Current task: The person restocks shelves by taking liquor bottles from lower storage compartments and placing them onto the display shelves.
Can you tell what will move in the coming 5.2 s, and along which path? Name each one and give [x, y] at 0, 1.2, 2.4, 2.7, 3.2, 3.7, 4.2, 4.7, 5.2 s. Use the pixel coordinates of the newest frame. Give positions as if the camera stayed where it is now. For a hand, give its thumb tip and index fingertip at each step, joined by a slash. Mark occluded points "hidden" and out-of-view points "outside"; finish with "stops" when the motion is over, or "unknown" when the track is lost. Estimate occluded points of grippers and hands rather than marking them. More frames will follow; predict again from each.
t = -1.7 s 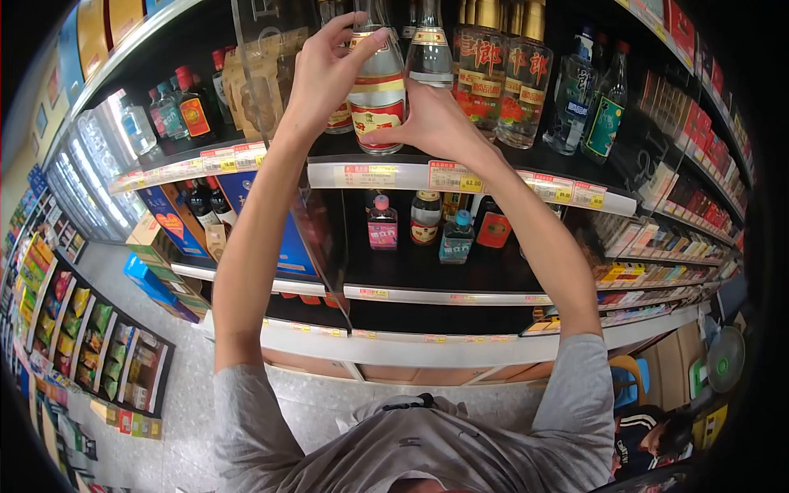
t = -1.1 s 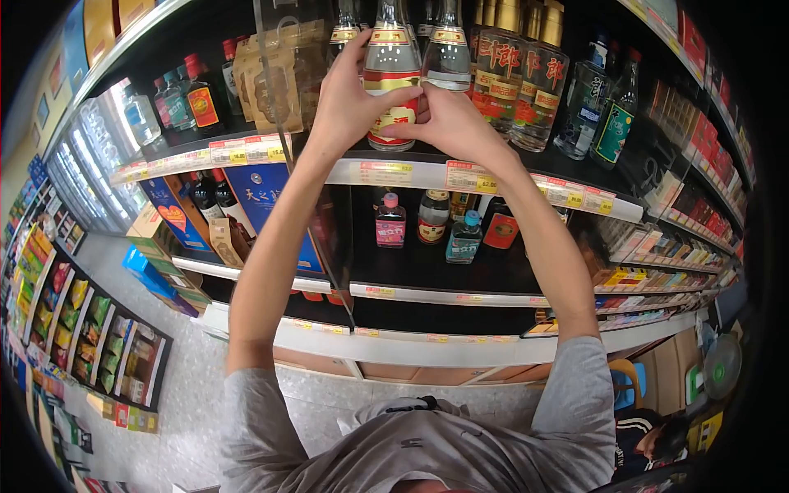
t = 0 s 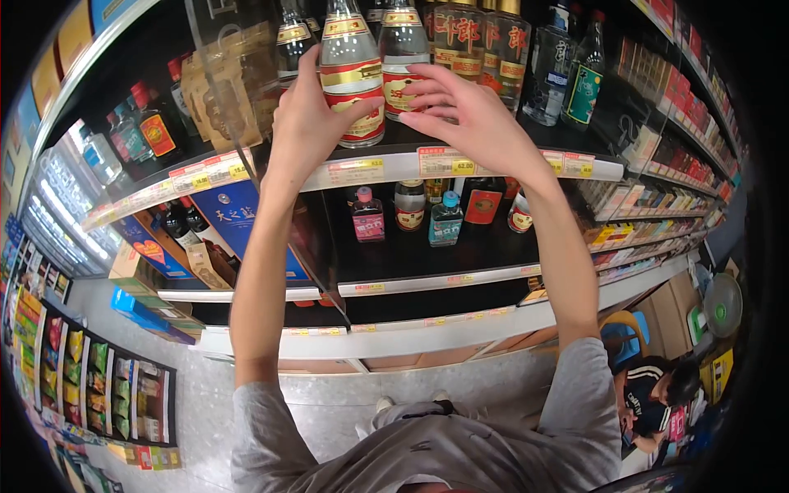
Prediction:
clear Fenjiu bottle with red label and gold cap: [351, 76] [294, 80] [293, 114] stops
left hand: [376, 104]/[322, 50] [311, 133]/[276, 89] [387, 363]/[388, 354] [365, 407]/[365, 402] [395, 410]/[392, 409] [391, 410]/[387, 410] [376, 409]/[373, 407] [401, 287]/[408, 281] [419, 194]/[406, 174]
right hand: [407, 121]/[412, 73] [309, 129]/[329, 89] [437, 358]/[437, 358] [468, 408]/[470, 407] [480, 398]/[478, 399] [498, 415]/[494, 406] [453, 394]/[454, 393] [445, 350]/[442, 340] [465, 224]/[475, 199]

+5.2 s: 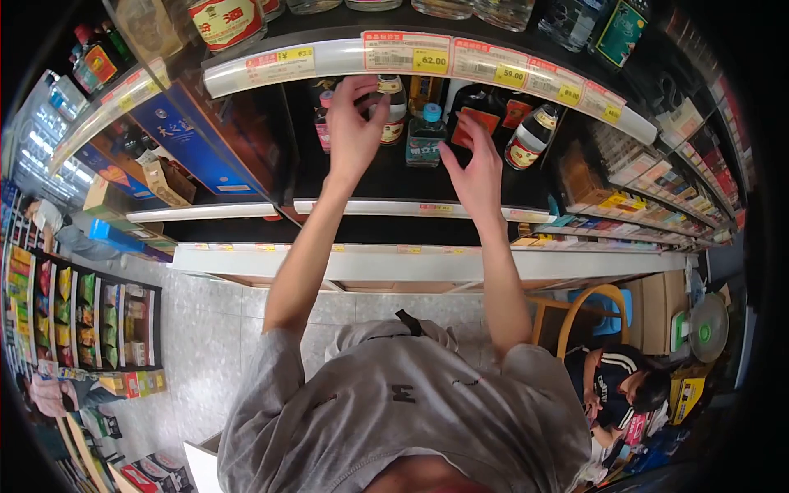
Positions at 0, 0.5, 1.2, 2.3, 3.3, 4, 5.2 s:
clear Fenjiu bottle with red label and gold cap: [392, 111] [387, 108] [362, 123] [290, 261] [249, 334] [260, 313] [223, 321]
left hand: [389, 102]/[374, 76] [388, 63]/[384, 53] [350, 123]/[338, 103] [168, 230]/[152, 196] [157, 295]/[168, 283] [166, 267]/[184, 235] [151, 285]/[159, 247]
right hand: [444, 145]/[461, 116] [391, 88]/[397, 61] [376, 152]/[368, 108] [323, 313]/[315, 256] [272, 409]/[257, 361] [267, 356]/[240, 346] [221, 377]/[219, 319]

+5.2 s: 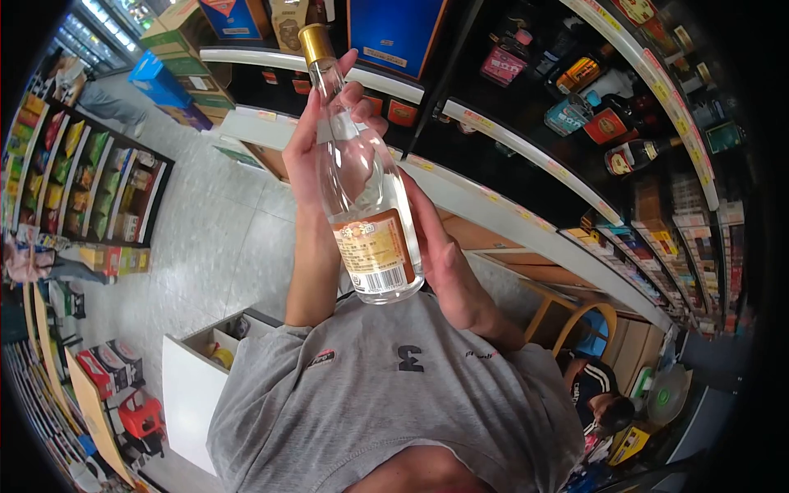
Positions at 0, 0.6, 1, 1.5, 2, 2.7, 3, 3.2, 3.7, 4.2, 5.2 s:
clear Fenjiu bottle with red label and gold cap: [361, 185] [424, 166] [494, 169] [548, 189] [571, 212] [566, 197] [563, 209] [567, 217] [572, 224] [572, 223] [565, 203]
left hand: [308, 94]/[350, 54] [390, 74]/[428, 52] [466, 72]/[491, 50] [527, 100]/[534, 66] [559, 138]/[566, 108] [553, 122]/[568, 108] [554, 136]/[564, 122] [558, 145]/[570, 130] [566, 157]/[574, 138] [568, 153]/[578, 137] [570, 141]/[562, 113]
right hand: [454, 243]/[406, 174] [481, 229]/[462, 169] [543, 223]/[517, 173] [581, 230]/[552, 184] [600, 251]/[575, 208] [603, 244]/[572, 197] [599, 254]/[570, 207] [601, 260]/[573, 212] [600, 269]/[580, 222] [591, 269]/[580, 221] [566, 253]/[564, 201]

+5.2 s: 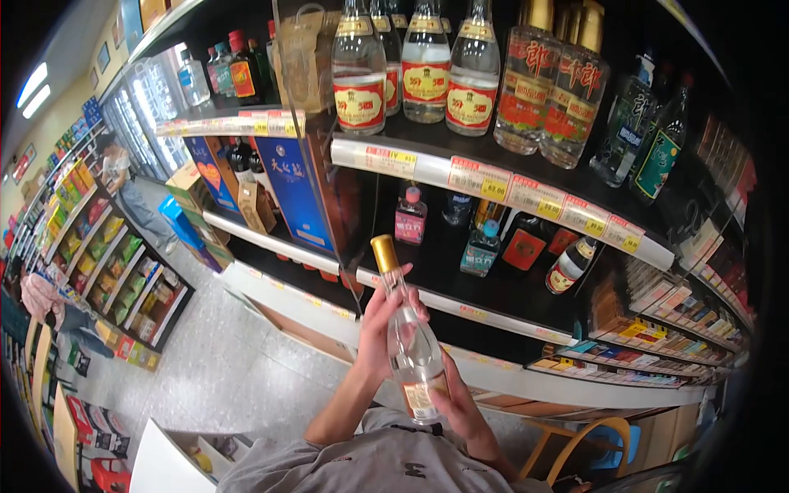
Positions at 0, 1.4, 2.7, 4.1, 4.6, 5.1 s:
clear Fenjiu bottle with red label and gold cap: [413, 348] [356, 204] [422, 56] [413, 67] [413, 68] [416, 79]
left hand: [393, 292]/[405, 265] [237, 363]/[214, 75] [432, 4]/outside [418, 122]/[404, 67] [363, 242]/[371, 215] [387, 322]/[397, 314]
right hand: [426, 393]/[434, 345] [453, 301]/[475, 157] [412, 124]/[442, 79] [414, 122]/[432, 97] [407, 113]/[433, 91] [411, 116]/[437, 99]

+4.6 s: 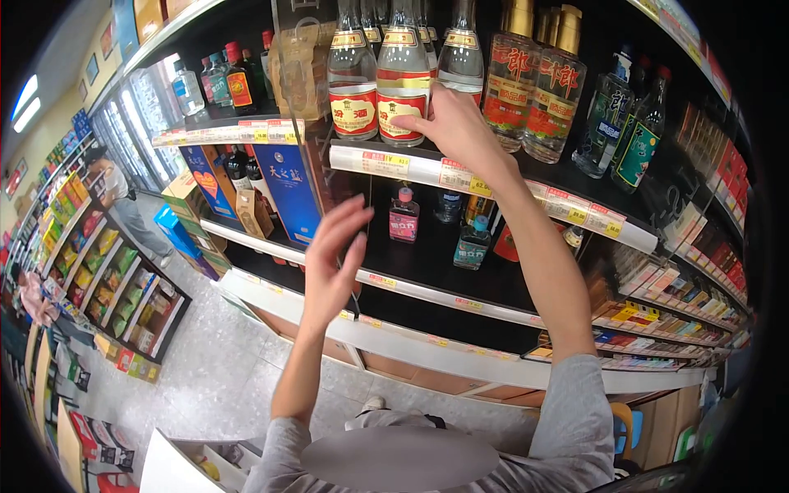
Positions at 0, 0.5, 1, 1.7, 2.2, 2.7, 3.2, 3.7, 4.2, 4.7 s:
clear Fenjiu bottle with red label and gold cap: [403, 76] [405, 86] [397, 117] [405, 81] stops
clear Fenjiu bottle with red label and gold cap: [573, 237] [573, 237] [573, 237] [573, 237] [573, 237] [573, 237] [567, 262] [563, 259] stops
left hand: [364, 239]/[370, 214] [387, 316]/[396, 308] [389, 348]/[400, 343] [404, 347]/[414, 343] [419, 387]/[421, 386] [566, 274]/[573, 264] [574, 241]/[576, 228] [576, 246]/[576, 231] [553, 265]/[556, 230] [467, 261]/[452, 224]
right hand: [399, 119]/[422, 98] [402, 122]/[426, 105] [406, 118]/[429, 103] [539, 278]/[553, 262] [442, 415]/[447, 412] [554, 272]/[583, 257] [544, 266]/[564, 253] [540, 269]/[560, 251] [542, 269]/[554, 256] [557, 271]/[577, 263]

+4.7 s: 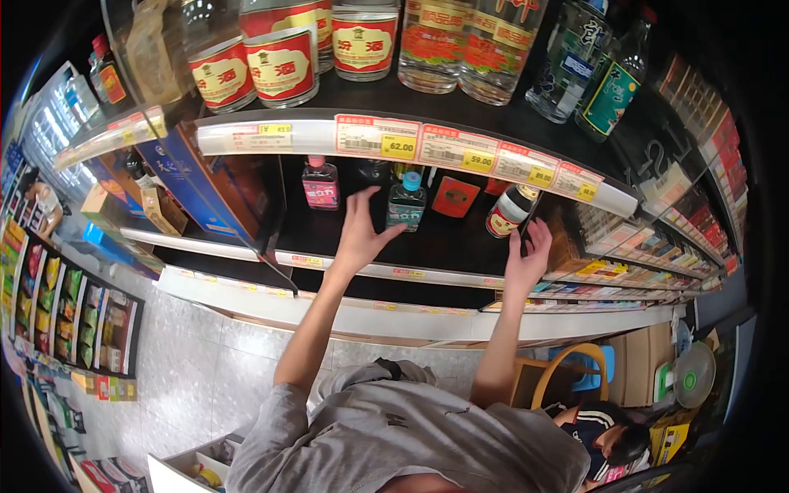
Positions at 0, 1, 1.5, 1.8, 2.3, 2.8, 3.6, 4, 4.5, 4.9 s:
small square teal bottle with blue cap: [406, 203] [405, 202] [291, 293] [86, 240] [56, 116] [91, 94] [102, 86] [98, 88] [98, 88] hidden
left hand: [401, 227]/[377, 186] [407, 226]/[391, 205] [299, 282]/[287, 255] [116, 252]/[97, 218] [59, 127]/[58, 102] [91, 112]/[93, 82] [105, 103]/[99, 86] [38, 194]/[33, 182] [303, 372]/[313, 364] [351, 259]/[354, 246]
right hand: [512, 230]/[535, 219] [404, 213]/[414, 190] [306, 289]/[286, 265] [78, 259]/[57, 225] [55, 120]/[54, 92] [84, 103]/[92, 68] [100, 93]/[104, 67] [51, 197]/[42, 171] [303, 375]/[313, 357] [379, 294]/[384, 273]

